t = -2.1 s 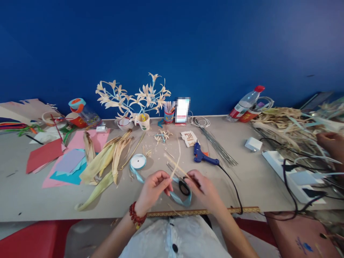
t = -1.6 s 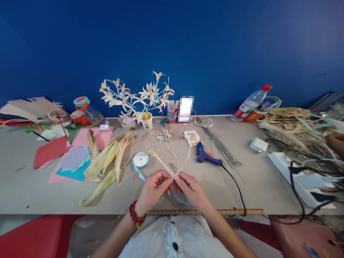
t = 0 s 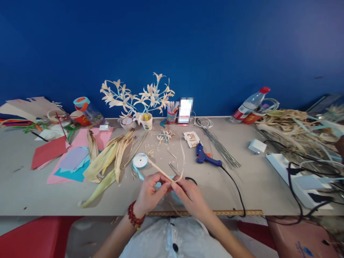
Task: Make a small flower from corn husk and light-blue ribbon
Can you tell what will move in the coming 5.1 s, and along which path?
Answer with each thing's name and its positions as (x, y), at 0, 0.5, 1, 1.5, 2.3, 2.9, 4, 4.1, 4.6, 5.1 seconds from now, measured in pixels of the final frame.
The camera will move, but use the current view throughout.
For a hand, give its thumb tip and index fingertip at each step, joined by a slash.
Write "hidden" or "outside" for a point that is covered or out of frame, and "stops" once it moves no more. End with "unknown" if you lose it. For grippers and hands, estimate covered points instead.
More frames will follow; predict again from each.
narrow corn husk strip: (182, 172) (170, 179) (172, 187) (173, 185) (173, 180) (170, 190) (173, 174) (175, 178) (177, 179) (155, 168)
wooden stick: (168, 177) (170, 179) (171, 179) (169, 181) (168, 180) (170, 182) (208, 171) stops
left hand: (169, 182)/(170, 186) (170, 185)/(170, 190) (167, 186)/(167, 190) (169, 188)/(169, 191) (171, 190)/(172, 187) (170, 194)/(171, 188) (171, 175)/(170, 178) (174, 177)/(173, 180) (177, 187)/(175, 190) (164, 174)/(163, 175)
right hand: (172, 183)/(170, 191) (175, 181)/(179, 198) (175, 185)/(184, 201) (173, 184)/(179, 200) (174, 186)/(180, 201) (176, 186)/(182, 202) (188, 175)/(186, 175) (179, 174)/(179, 178) (179, 169)/(181, 175) (189, 188)/(191, 185)

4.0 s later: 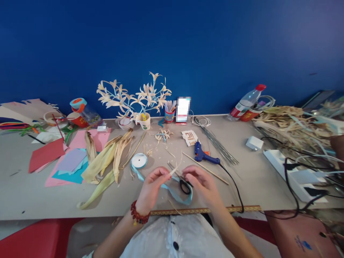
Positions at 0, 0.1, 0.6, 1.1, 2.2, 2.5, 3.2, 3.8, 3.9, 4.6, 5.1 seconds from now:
narrow corn husk strip: (172, 173) (174, 177) (176, 178) (154, 167) (163, 167) (163, 166) (167, 168) (164, 175) (162, 175) (159, 177) (165, 198)
black-handled scissors: (181, 181) (181, 181) (181, 181) (183, 179) (185, 189) (186, 189) (192, 170) (184, 165) (184, 165) (189, 167) (184, 172)
left hand: (169, 174)/(169, 177) (172, 176)/(172, 179) (176, 186)/(173, 189) (162, 173)/(162, 174) (168, 168)/(168, 169) (169, 168)/(168, 169) (171, 169)/(170, 169) (175, 179)/(176, 180) (174, 179)/(177, 180) (169, 177)/(176, 182) (177, 191)/(173, 190)
right hand: (187, 173)/(184, 174) (178, 173)/(178, 177) (177, 168)/(180, 174) (188, 186)/(190, 184) (189, 198)/(188, 192) (190, 198)/(190, 193) (184, 181)/(190, 178) (176, 175)/(183, 172) (176, 177)/(183, 172) (178, 176)/(185, 171) (176, 185)/(181, 174)

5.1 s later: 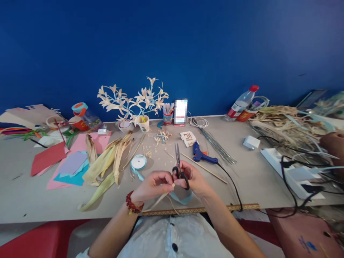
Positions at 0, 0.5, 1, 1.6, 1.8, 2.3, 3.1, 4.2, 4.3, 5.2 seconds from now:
narrow corn husk strip: (163, 196) (166, 168) (166, 168) (166, 168) (166, 170) (165, 174) (167, 161) (160, 154) stops
black-handled scissors: (179, 168) (174, 180) (173, 181) (173, 180) (174, 181) (179, 182) (190, 166) (174, 182) stops
left hand: (175, 189)/(171, 188) (166, 171)/(166, 175) (167, 170)/(166, 176) (166, 170)/(166, 175) (166, 172)/(164, 177) (166, 174)/(162, 178) (159, 168)/(161, 167) (164, 165)/(165, 168) stops
right hand: (174, 183)/(179, 173) (173, 191)/(177, 188) (169, 191)/(177, 188) (171, 189)/(178, 189) (175, 192)/(179, 189) (176, 193)/(184, 190) (178, 172)/(184, 168) (172, 192)/(179, 190) stops

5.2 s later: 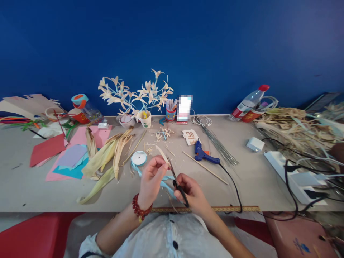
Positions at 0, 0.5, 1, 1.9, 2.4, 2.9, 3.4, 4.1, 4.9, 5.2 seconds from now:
narrow corn husk strip: (163, 153) (166, 157) (170, 154) (168, 154) (168, 153) (166, 153) (166, 166) (170, 169) (164, 161) (165, 162)
black-handled scissors: (176, 181) (179, 183) (180, 184) (177, 183) (178, 183) (178, 182) (178, 178) (185, 162) (178, 179) (177, 179)
left hand: (167, 164)/(166, 167) (170, 169)/(170, 174) (172, 170)/(171, 174) (170, 170)/(170, 174) (169, 170)/(168, 175) (170, 169)/(168, 174) (168, 168)/(166, 171) (168, 168)/(167, 164) (164, 162)/(164, 165) (166, 163)/(165, 166)
right hand: (174, 192)/(180, 190) (180, 195)/(183, 191) (182, 198)/(184, 192) (179, 196)/(182, 191) (179, 195)/(182, 191) (178, 193)/(182, 190) (175, 185)/(183, 186) (172, 173)/(181, 166) (178, 192)/(181, 188) (177, 191)/(181, 187)

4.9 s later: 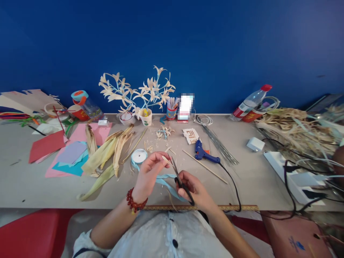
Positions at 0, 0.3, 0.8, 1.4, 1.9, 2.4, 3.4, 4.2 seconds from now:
narrow corn husk strip: (166, 160) (166, 161) (166, 161) (165, 162) (168, 166) (169, 166) (169, 171) (169, 164)
left hand: (166, 160)/(165, 164) (167, 161)/(166, 164) (167, 162)/(166, 165) (167, 163)/(166, 165) (171, 169)/(167, 172) (171, 169)/(166, 171) (171, 172)/(168, 175) (169, 164)/(166, 167)
right hand: (179, 190)/(181, 186) (177, 189)/(181, 186) (176, 190)/(183, 186) (176, 190)/(185, 188) (179, 196)/(185, 189) (179, 195)/(185, 190) (181, 196)/(187, 190) (183, 168)/(183, 163)

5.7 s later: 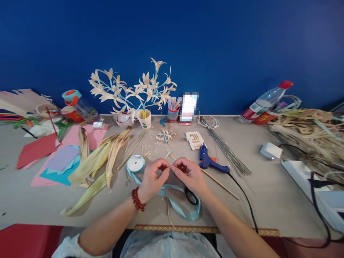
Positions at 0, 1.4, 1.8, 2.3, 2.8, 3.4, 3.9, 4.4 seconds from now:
right hand: (172, 168)/(173, 170) (173, 170)/(172, 172) (175, 168)/(173, 170) (176, 167)/(174, 170) (176, 168)/(175, 171) (174, 169)/(173, 170) (182, 164)/(180, 165) (181, 165)/(179, 166)

